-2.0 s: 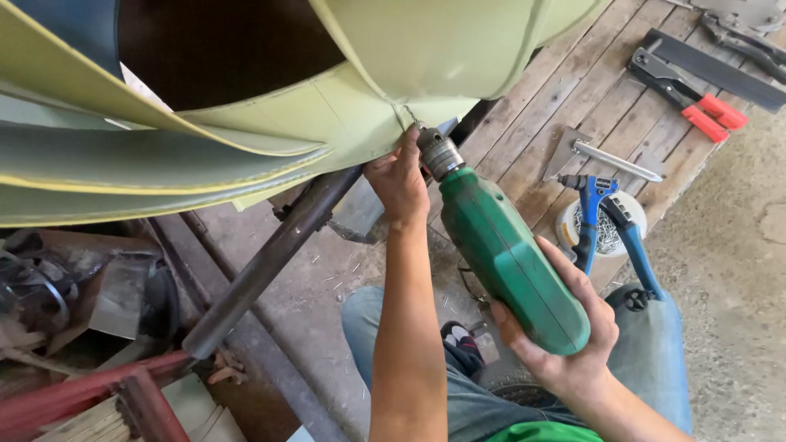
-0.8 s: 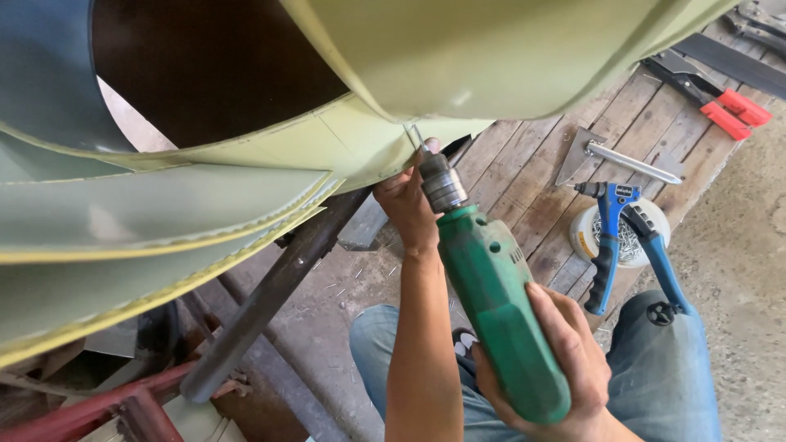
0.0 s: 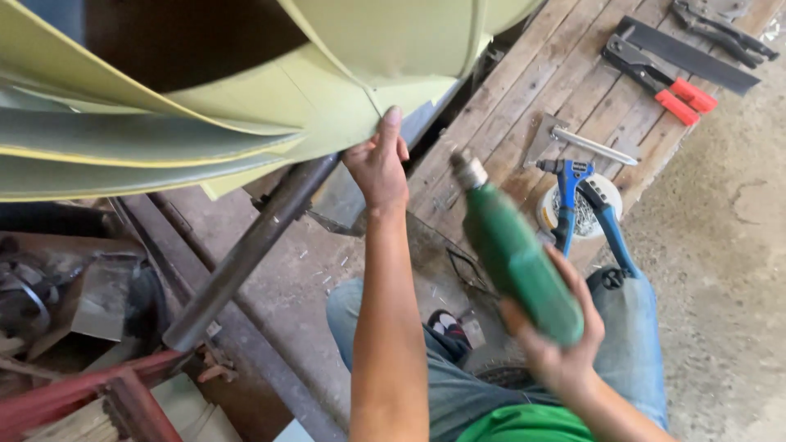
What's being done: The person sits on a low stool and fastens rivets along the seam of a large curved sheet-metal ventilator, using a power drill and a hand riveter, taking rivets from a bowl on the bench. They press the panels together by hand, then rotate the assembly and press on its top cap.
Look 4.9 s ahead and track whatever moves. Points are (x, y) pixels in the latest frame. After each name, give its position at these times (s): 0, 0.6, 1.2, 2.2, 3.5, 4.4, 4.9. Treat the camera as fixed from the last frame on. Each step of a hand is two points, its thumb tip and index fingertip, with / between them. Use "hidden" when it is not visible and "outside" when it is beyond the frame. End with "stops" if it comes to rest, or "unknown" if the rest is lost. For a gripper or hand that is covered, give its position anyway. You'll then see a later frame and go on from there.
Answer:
green power drill: (516, 255) (477, 201) (502, 189) stops
blue hand riveter: (577, 199) (577, 199) (562, 209) (459, 141) (432, 138) (422, 148) (418, 140)
large pale green sheet-metal ventilator: (252, 74) (266, 63) (299, 52) (255, 71) (275, 72) stops
left hand: (392, 112)/(397, 123) (390, 119)/(392, 121) (384, 115)/(385, 121) (413, 120)/(415, 127) (462, 111)/(422, 113) (442, 129)/(413, 142) (432, 134)/(406, 144)
right hand: (503, 299)/(540, 247) (496, 196)/(478, 200) (557, 208)/(599, 198) (434, 159)/(467, 141) (440, 180)/(450, 135) (447, 215)/(445, 147) (443, 195)/(443, 148)

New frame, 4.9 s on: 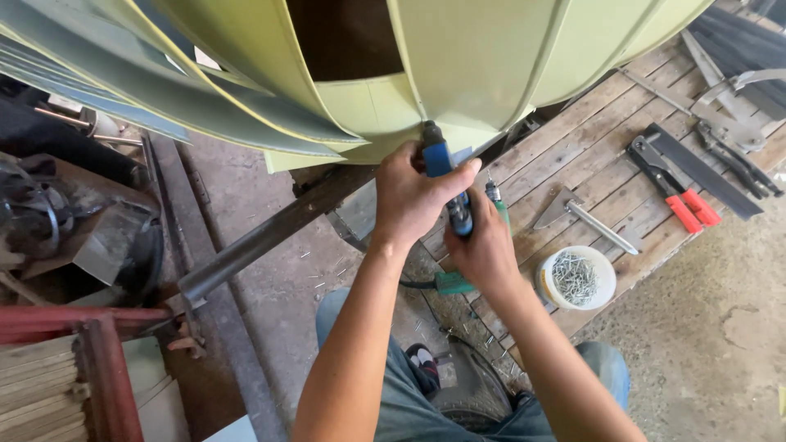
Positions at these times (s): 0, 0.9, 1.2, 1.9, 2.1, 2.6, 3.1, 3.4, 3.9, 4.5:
blue hand riveter: (445, 176) (442, 184) (467, 212) (483, 317) (488, 318) (498, 310) (498, 323) (503, 320) (482, 308) (481, 308)
small silver rivet: hidden hidden hidden hidden hidden (564, 267) (526, 283) (522, 283) (514, 284) (513, 290)
left hand: (471, 169)/(444, 171) (469, 166)/(449, 162) (475, 247)/(462, 222) (454, 334)/(433, 332) (463, 337)/(440, 331) (476, 319)/(457, 317) (482, 333)/(457, 331) (508, 332)/(486, 328) (468, 313)/(448, 314) (464, 312)/(444, 312)
right hand: (452, 227)/(465, 188) (438, 221)/(457, 188) (444, 246)/(446, 232) (560, 261)/(552, 251) (560, 259)/(558, 257) (585, 272)/(585, 271) (559, 291)/(558, 288) (477, 323)/(473, 314) (539, 300)/(547, 300) (523, 300)/(535, 298)

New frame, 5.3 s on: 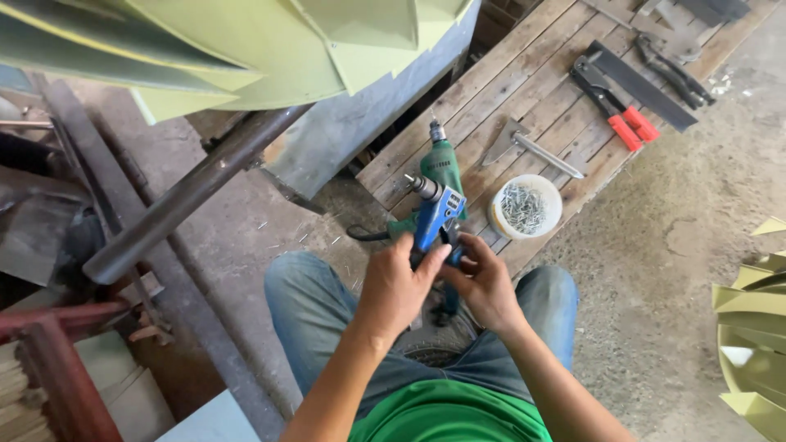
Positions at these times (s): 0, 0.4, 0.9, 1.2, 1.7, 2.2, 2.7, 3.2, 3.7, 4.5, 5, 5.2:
blue hand riveter: (437, 223) (527, 199) (535, 185) stops
large pale green sheet-metal ventilator: (233, 43) (233, 43) (233, 43) (233, 43) outside outside outside outside outside (279, 0) (301, 2) (304, 3)
small silver rivet: (409, 178) (492, 160) (495, 169) stops
left hand: (447, 247)/(423, 253) (525, 257)/(506, 218) (348, 184)/(360, 198) (139, 172)/(162, 175) (75, 101)/(9, 56) (178, 77)/(135, 26) (185, 142)/(144, 122) (324, 110)/(123, 28) (240, 77)/(11, 58) (374, 107)/(369, 96) (377, 102)/(352, 72) (366, 107)/(343, 74)
right hand: (442, 274)/(450, 236) (540, 226)/(553, 207) (564, 201)/(578, 183) (519, 77)/(515, 75) (452, 54)/(423, 47) (457, 31)/(429, 25) (492, 76)/(476, 86) (337, 121)/(332, 102) (395, 113)/(413, 58) (382, 98)/(423, 49) (390, 92)/(440, 44) (389, 91)/(442, 38)

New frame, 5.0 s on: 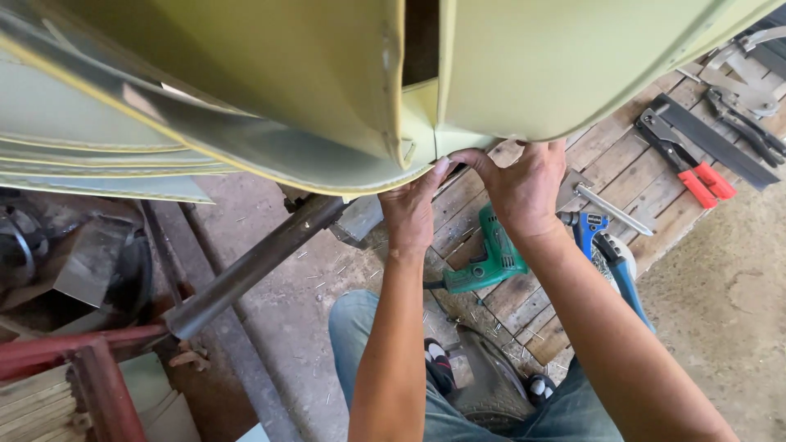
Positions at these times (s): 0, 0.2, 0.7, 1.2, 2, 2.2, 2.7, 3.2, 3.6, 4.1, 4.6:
green power drill: (500, 248) (500, 248) (500, 248) (500, 248) (500, 248) (500, 248) (493, 240) (505, 246) (565, 314) (537, 297) (507, 310)
large pale green sheet-metal ventilator: (381, 80) (384, 81) (382, 81) (387, 81) (371, 88) (368, 93) (345, 76) (350, 61) (352, 88) (368, 91) (367, 91)
left hand: (441, 166)/(417, 137) (431, 171)/(408, 139) (442, 159)/(416, 144) (450, 158)/(414, 135) (443, 157)/(397, 131) (441, 162)/(388, 133) (432, 160)/(421, 156) (439, 158)/(428, 151) (445, 159)/(436, 154) (454, 161)/(442, 146) (449, 162)/(442, 149)
right hand: (454, 157)/(507, 116) (454, 156)/(510, 112) (451, 159)/(511, 109) (456, 158)/(514, 109) (448, 158)/(507, 108) (450, 163)/(508, 113) (473, 260)/(482, 265) (507, 259)/(505, 253) (584, 366)/(585, 308) (529, 358)/(583, 295) (491, 358)/(551, 307)

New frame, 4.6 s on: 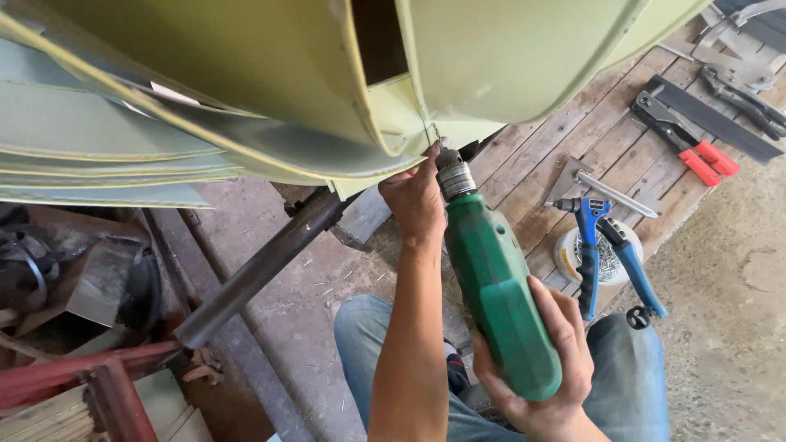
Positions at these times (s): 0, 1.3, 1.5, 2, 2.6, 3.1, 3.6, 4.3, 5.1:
green power drill: (494, 285) (530, 312) (566, 312) (623, 343) (524, 247) (486, 295) stops
blue hand riveter: (594, 233) (594, 233) (594, 233) (594, 233) (594, 233) (584, 243) (541, 214) (497, 168) (445, 174)
large pale green sheet-metal ventilator: (350, 80) (328, 67) (341, 54) (334, 88) (345, 81) (331, 80) (335, 65) (352, 72) (337, 81)
small silver rivet: (548, 204) (548, 204) (548, 204) (548, 204) (548, 204) (545, 213) (481, 159) (442, 119) hidden
left hand: (437, 148)/(430, 136) (430, 143)/(435, 155) (439, 148)/(436, 143) (438, 150)/(426, 142) (437, 151)/(425, 143) (442, 151)/(437, 145) (443, 145)/(435, 138) (447, 139)/(444, 129) (477, 151)/(456, 164)
right hand: (482, 336)/(538, 279) (478, 334)/(532, 278) (477, 324)/(536, 261) (558, 367)/(598, 319) (521, 259)/(516, 268) (568, 250)/(615, 234) (505, 218)/(545, 196) (471, 182)/(523, 160) (462, 229)/(482, 167)

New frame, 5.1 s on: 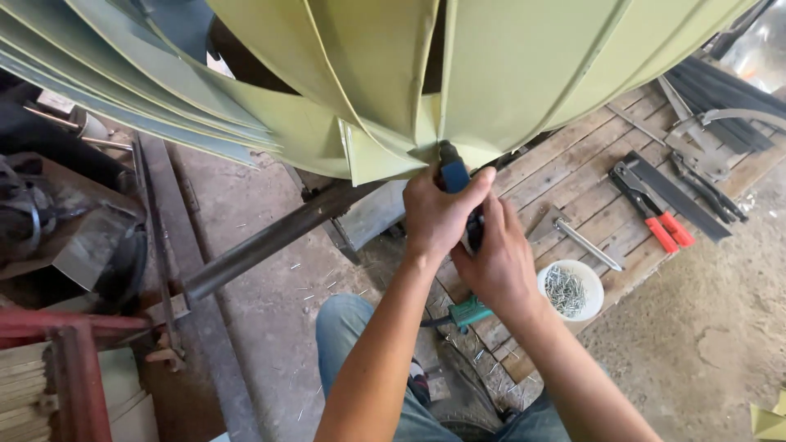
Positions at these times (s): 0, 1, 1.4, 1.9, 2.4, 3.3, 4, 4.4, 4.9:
blue hand riveter: (458, 187) (454, 187) (452, 193) (495, 261) (492, 325) (499, 321) (528, 304) (547, 318) (512, 307)
left hand: (489, 170)/(468, 180) (479, 174)/(465, 185) (481, 173)/(465, 182) (511, 300)/(498, 277) (457, 345)/(438, 345) (472, 332)/(452, 331) (523, 347)/(494, 329) (519, 367)/(493, 350) (465, 342)/(446, 332)
right hand: (462, 241)/(489, 187) (461, 225)/(476, 204) (460, 241)/(474, 197) (470, 307)/(466, 286) (559, 297)/(552, 287) (564, 303)/(567, 298) (492, 336)/(482, 321) (487, 348)/(480, 337) (557, 294)/(563, 295)

